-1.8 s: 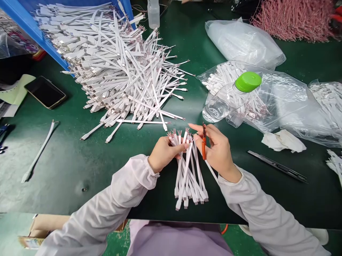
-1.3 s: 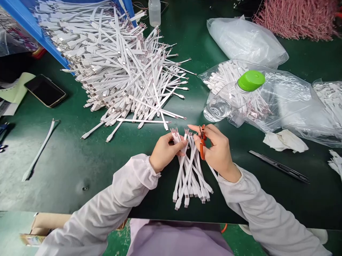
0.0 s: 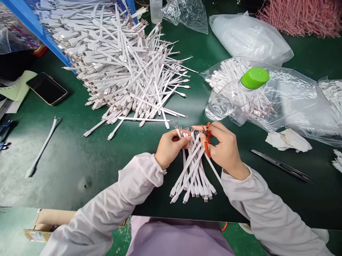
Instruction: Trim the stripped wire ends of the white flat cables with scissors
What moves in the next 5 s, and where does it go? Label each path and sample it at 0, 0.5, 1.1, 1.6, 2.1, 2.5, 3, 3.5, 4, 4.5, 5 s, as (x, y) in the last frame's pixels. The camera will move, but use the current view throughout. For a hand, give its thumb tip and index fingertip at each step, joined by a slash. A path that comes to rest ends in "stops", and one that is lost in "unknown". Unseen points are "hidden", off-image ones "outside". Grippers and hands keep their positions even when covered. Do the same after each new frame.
orange-handled scissors: (207, 139) (205, 138) (205, 138) (199, 137) (204, 137) (201, 136) (204, 136) (205, 139) (204, 138) (204, 138) (207, 133)
left hand: (195, 137)/(191, 136) (197, 137)/(190, 137) (195, 137)/(191, 136) (195, 139)/(187, 135) (192, 135)/(191, 133) (197, 137)/(190, 139) (196, 136)/(191, 137) (193, 133)/(187, 135) (195, 136)/(187, 135) (194, 134)/(186, 137) (190, 132)/(189, 122)

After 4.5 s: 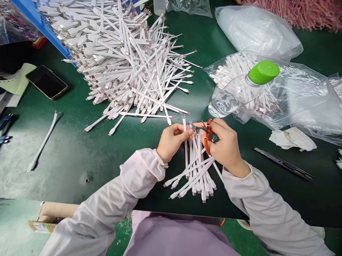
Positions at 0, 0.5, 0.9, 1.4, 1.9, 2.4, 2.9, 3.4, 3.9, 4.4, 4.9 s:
orange-handled scissors: (207, 134) (210, 129) (206, 128) (205, 128) (206, 128) (206, 128) (206, 133) (207, 141) (192, 155) stops
small bunch of white flat cables: (197, 166) (197, 166) (195, 166) (196, 166) (196, 166) (196, 165) (197, 166) (198, 170) (211, 169) (212, 172) (212, 172)
left hand: (197, 130)/(188, 133) (193, 129)/(191, 118) (191, 124)/(192, 126) (191, 125)/(192, 127) (191, 124)/(192, 126) (191, 124)/(193, 127) (195, 127)/(191, 132) (185, 123)/(187, 125) (160, 106)/(155, 101) (159, 105)/(158, 101) (161, 104)/(158, 112)
right hand: (203, 133)/(196, 129) (206, 126)/(198, 122) (213, 125)/(207, 122) (212, 125)/(206, 121) (211, 127)/(204, 118) (210, 127)/(206, 127) (198, 131)/(191, 123) (199, 139)/(191, 135) (193, 150)/(193, 156) (193, 151)/(190, 156) (192, 151)/(186, 153)

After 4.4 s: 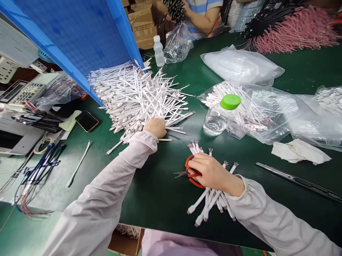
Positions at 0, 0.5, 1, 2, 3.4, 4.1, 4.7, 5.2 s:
thick bunch of white flat cables: (167, 122) (166, 122) (146, 104) (168, 108) (154, 114) (153, 111) (142, 90) (146, 91)
left hand: (162, 129)/(162, 126) (160, 130)/(159, 136) (148, 111)/(142, 109) (166, 111)/(166, 107) (158, 125)/(153, 132) (141, 118)/(149, 114) (134, 96)/(140, 96) (140, 98)/(143, 100)
right hand: (192, 167)/(191, 172) (192, 167)/(187, 170) stops

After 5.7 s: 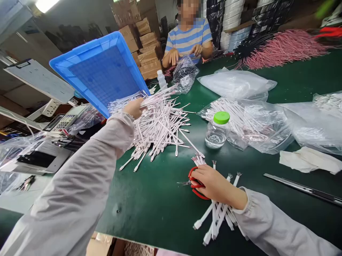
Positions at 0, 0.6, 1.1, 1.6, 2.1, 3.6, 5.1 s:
orange-handled scissors: (194, 183) (192, 151) (191, 141) (182, 145) (183, 125) (183, 156) (185, 158)
thick bunch of white flat cables: (153, 99) (149, 123) (145, 136) (163, 163) (169, 173) (174, 183) (171, 188)
left hand: (143, 108)/(145, 108) (155, 124)/(156, 129) (146, 125)/(150, 125) (165, 147)/(170, 146) (176, 163)/(182, 158) (181, 172)/(184, 167) (182, 177)/(181, 176)
right hand: (195, 181)/(192, 184) (198, 149)/(196, 148) (190, 142)/(193, 144) (170, 144)/(177, 149) (168, 126)/(179, 129) (179, 159)/(182, 157) (183, 161)/(187, 161)

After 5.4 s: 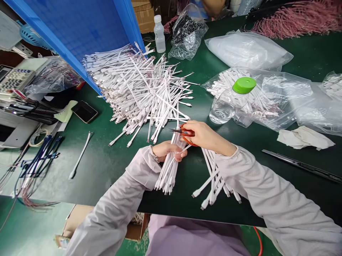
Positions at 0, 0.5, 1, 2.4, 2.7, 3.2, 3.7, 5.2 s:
orange-handled scissors: (186, 133) (186, 133) (188, 133) (195, 123) (195, 123) (190, 129) stops
thick bunch of white flat cables: (171, 163) (170, 163) (171, 161) (172, 154) (174, 154) (177, 154) stops
left hand: (184, 153)/(183, 150) (183, 153)/(185, 147) (184, 152)/(184, 149) (181, 137)/(185, 135) (179, 132)/(180, 137) (183, 135)/(182, 134) stops
right hand: (184, 138)/(190, 137) (182, 140)/(187, 137) (181, 138)/(185, 135) (182, 123)/(190, 125) (182, 121)/(186, 127) (179, 131)/(181, 132) stops

